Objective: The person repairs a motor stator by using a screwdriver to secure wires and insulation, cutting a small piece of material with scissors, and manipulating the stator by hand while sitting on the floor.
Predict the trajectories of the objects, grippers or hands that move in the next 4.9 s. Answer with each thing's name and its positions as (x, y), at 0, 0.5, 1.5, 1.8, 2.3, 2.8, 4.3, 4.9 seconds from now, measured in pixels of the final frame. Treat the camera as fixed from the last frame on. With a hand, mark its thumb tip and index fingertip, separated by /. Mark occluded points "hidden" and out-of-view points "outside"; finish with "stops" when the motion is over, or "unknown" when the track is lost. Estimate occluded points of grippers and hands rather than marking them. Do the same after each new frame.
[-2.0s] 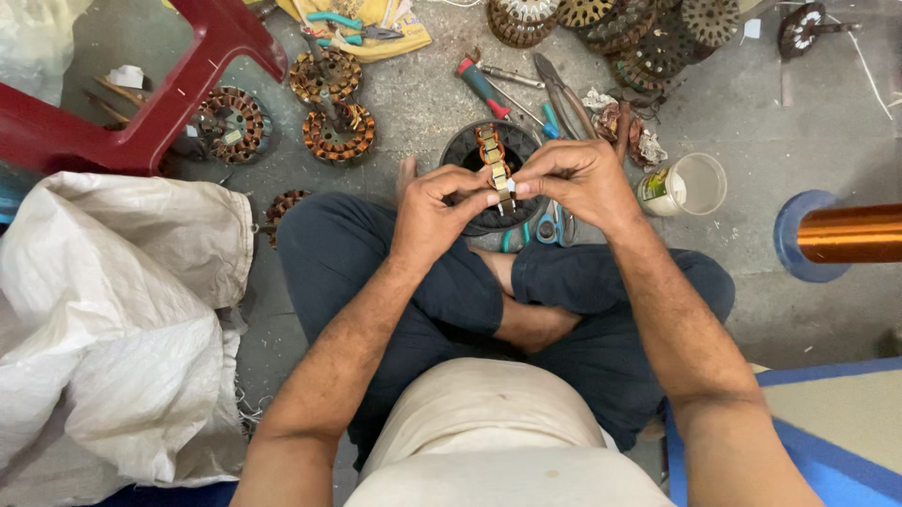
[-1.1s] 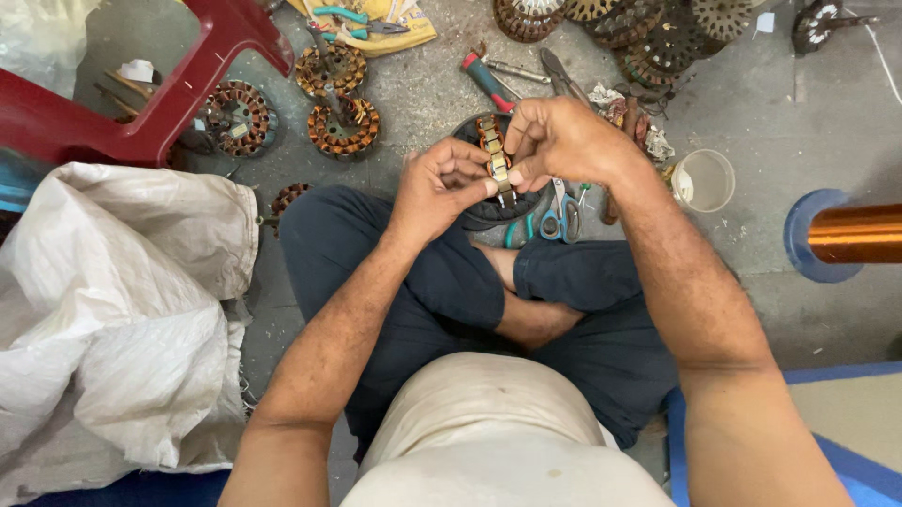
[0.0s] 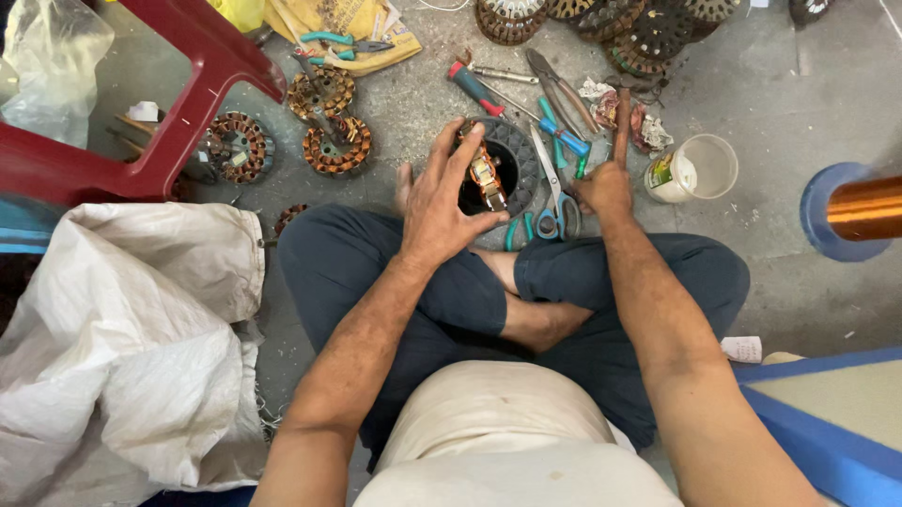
green-handled screwdriver: (581, 172) (613, 168) (550, 220) (564, 188) (575, 211) (568, 210) (506, 148) (524, 148)
left hand: (508, 223)/(479, 124) (485, 207)/(480, 130) (491, 205)/(488, 139) (490, 203)/(487, 143) (487, 199)/(483, 138) (491, 206)/(474, 137) (494, 215)/(470, 193) (497, 214)/(475, 190)
right hand: (574, 183)/(583, 191) (586, 178)/(605, 159) (517, 204)/(547, 199) (517, 188)/(547, 174) (521, 196)/(552, 194) (522, 195)/(548, 194) (495, 171)/(502, 142) (497, 171)/(511, 144)

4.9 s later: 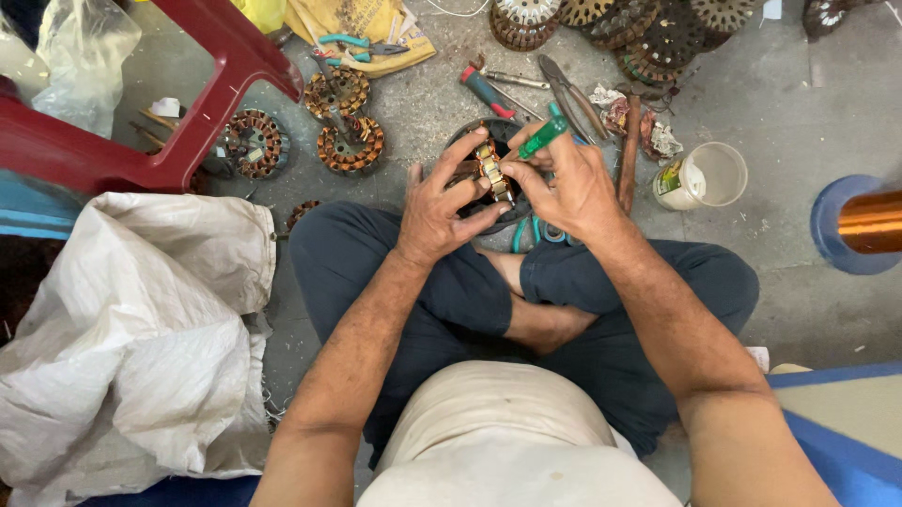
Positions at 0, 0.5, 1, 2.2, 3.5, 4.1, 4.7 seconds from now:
green-handled screwdriver: (533, 145) (547, 125) (549, 122) (617, 195) stops
blue-handled scissors: (555, 227) (555, 227) (555, 227) (555, 227) (555, 227) (555, 227) (566, 195)
small white insulation piece: hidden hidden hidden hidden hidden (539, 226) (514, 223)
left hand: (505, 213)/(483, 188) (504, 215)/(482, 194) (503, 217)/(478, 195) (515, 214)/(476, 128) (480, 161)/(464, 123) (535, 234)/(536, 218) (512, 231)/(509, 207)
right hand: (506, 169)/(521, 142) (514, 156)/(532, 120) (515, 154)/(533, 118) (591, 189)/(601, 165) (727, 160)/(729, 153) (565, 220)/(562, 201) (551, 218)/(567, 192)

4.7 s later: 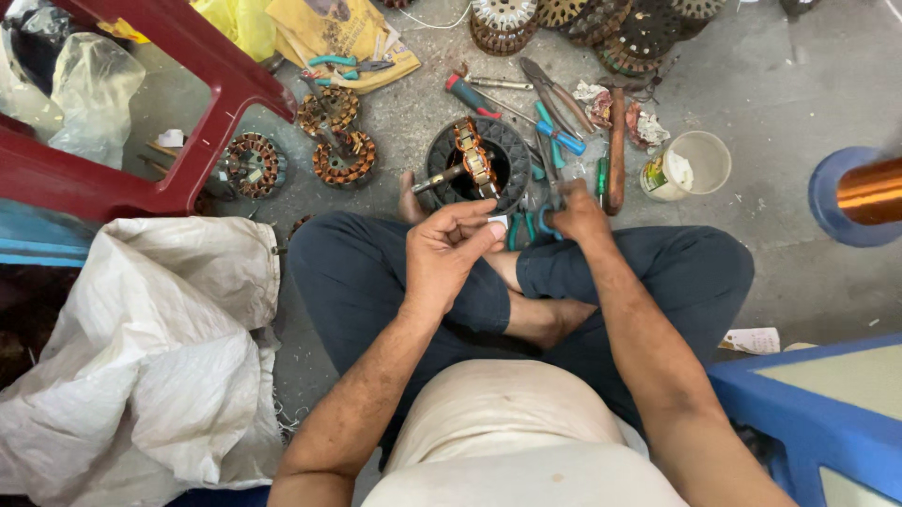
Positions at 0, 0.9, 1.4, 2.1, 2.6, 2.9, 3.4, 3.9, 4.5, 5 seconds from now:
blue-handled scissors: (554, 193) (541, 266) (539, 264) (540, 183) (548, 186) stops
small white insulation piece: (498, 221) (524, 202) (524, 201) (499, 217) (511, 230) (519, 243) (518, 248) stops
left hand: (496, 229)/(492, 205) (523, 206)/(522, 194) (522, 206)/(521, 193) (494, 224)/(494, 205) (504, 235)/(504, 223) (514, 250)/(514, 236) (511, 258)/(512, 247) (516, 263)/(520, 247) (521, 261)/(522, 246) (513, 264)/(515, 251)
right hand: (546, 219)/(561, 192) (532, 335)/(539, 253) (526, 330)/(537, 252) (539, 216)/(541, 176) (532, 232)/(527, 215) (527, 246)/(530, 236) (529, 257)/(530, 239) (537, 260)/(536, 243) (536, 251)/(532, 233) (532, 256)/(536, 245)

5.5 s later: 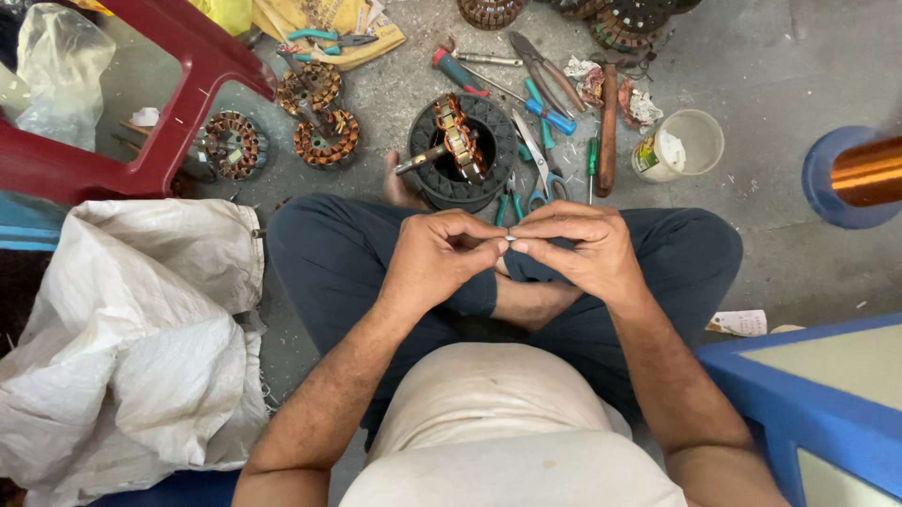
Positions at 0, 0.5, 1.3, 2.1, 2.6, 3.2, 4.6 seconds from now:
small white insulation piece: (509, 238) (500, 222) (484, 151) (471, 154) (471, 153) (473, 151) (467, 155)
left hand: (501, 244)/(502, 233) (491, 234)/(491, 215) (458, 170)/(455, 113) (458, 171)/(452, 123) (456, 166)/(453, 125) (458, 166)/(453, 126) (454, 169)/(446, 153)
right hand: (523, 246)/(519, 229) (509, 231)/(507, 214) (487, 161)/(488, 144) (477, 166)/(479, 155) (483, 166)/(478, 151) (483, 165)/(480, 150) (477, 156)/(475, 146)

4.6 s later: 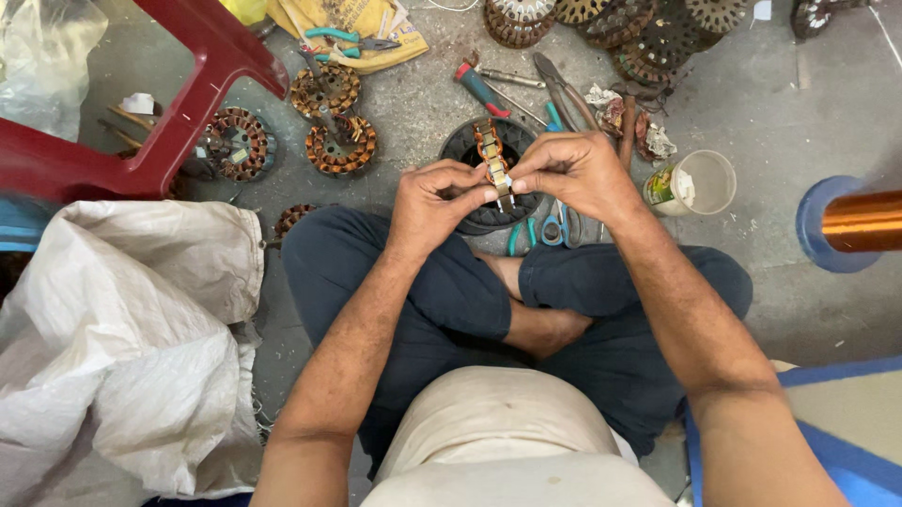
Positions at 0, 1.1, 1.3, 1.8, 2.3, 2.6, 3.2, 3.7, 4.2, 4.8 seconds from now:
green-handled screwdriver: (602, 211) (602, 211) (602, 211) (602, 211) (602, 211) (592, 195) (595, 163) (588, 161) (631, 173) (652, 182)
left hand: (493, 194)/(486, 177) (490, 193)/(484, 172) (489, 190)/(485, 171) (494, 193)/(487, 178) (508, 191)/(466, 140) (507, 181)/(476, 144) (501, 172)/(477, 143) (500, 173)/(475, 142) (509, 200)/(477, 142) (502, 218)/(512, 176)
right hand: (518, 183)/(517, 173) (512, 166)/(511, 165) (510, 170)/(509, 163) (512, 188)/(516, 177) (601, 205)/(614, 198) (595, 209)/(606, 202) (530, 158)/(555, 134) (524, 159)/(553, 135) (537, 162)/(569, 133) (536, 179)/(571, 155)

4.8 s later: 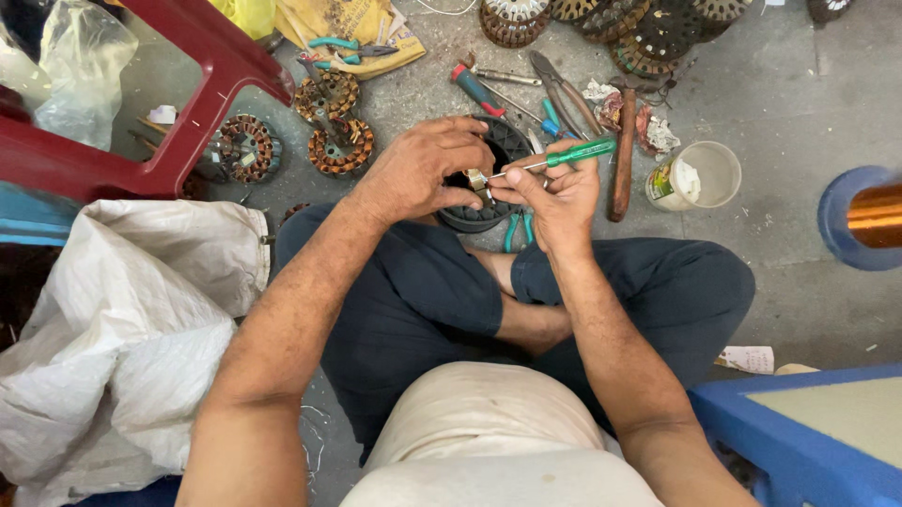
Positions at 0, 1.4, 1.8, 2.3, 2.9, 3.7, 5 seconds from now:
copper-wound motor stator with shaft: (475, 172) (470, 172) (468, 168) (461, 155) stops
green-handled screwdriver: (557, 158) (524, 175) (522, 165) (559, 172) (555, 168) (534, 183) (520, 206)
left hand: (477, 210)/(485, 169) (455, 185)/(484, 159) (457, 182)/(481, 155) (479, 211)/(441, 91) (474, 200)/(461, 113) (462, 188)/(461, 123) (461, 185)/(460, 122)
right hand: (515, 172)/(549, 147) (487, 181)/(496, 172) (483, 181)/(494, 174) (537, 168)/(538, 144) (512, 171)/(528, 158) (493, 180)/(518, 173) (484, 187)/(499, 189)

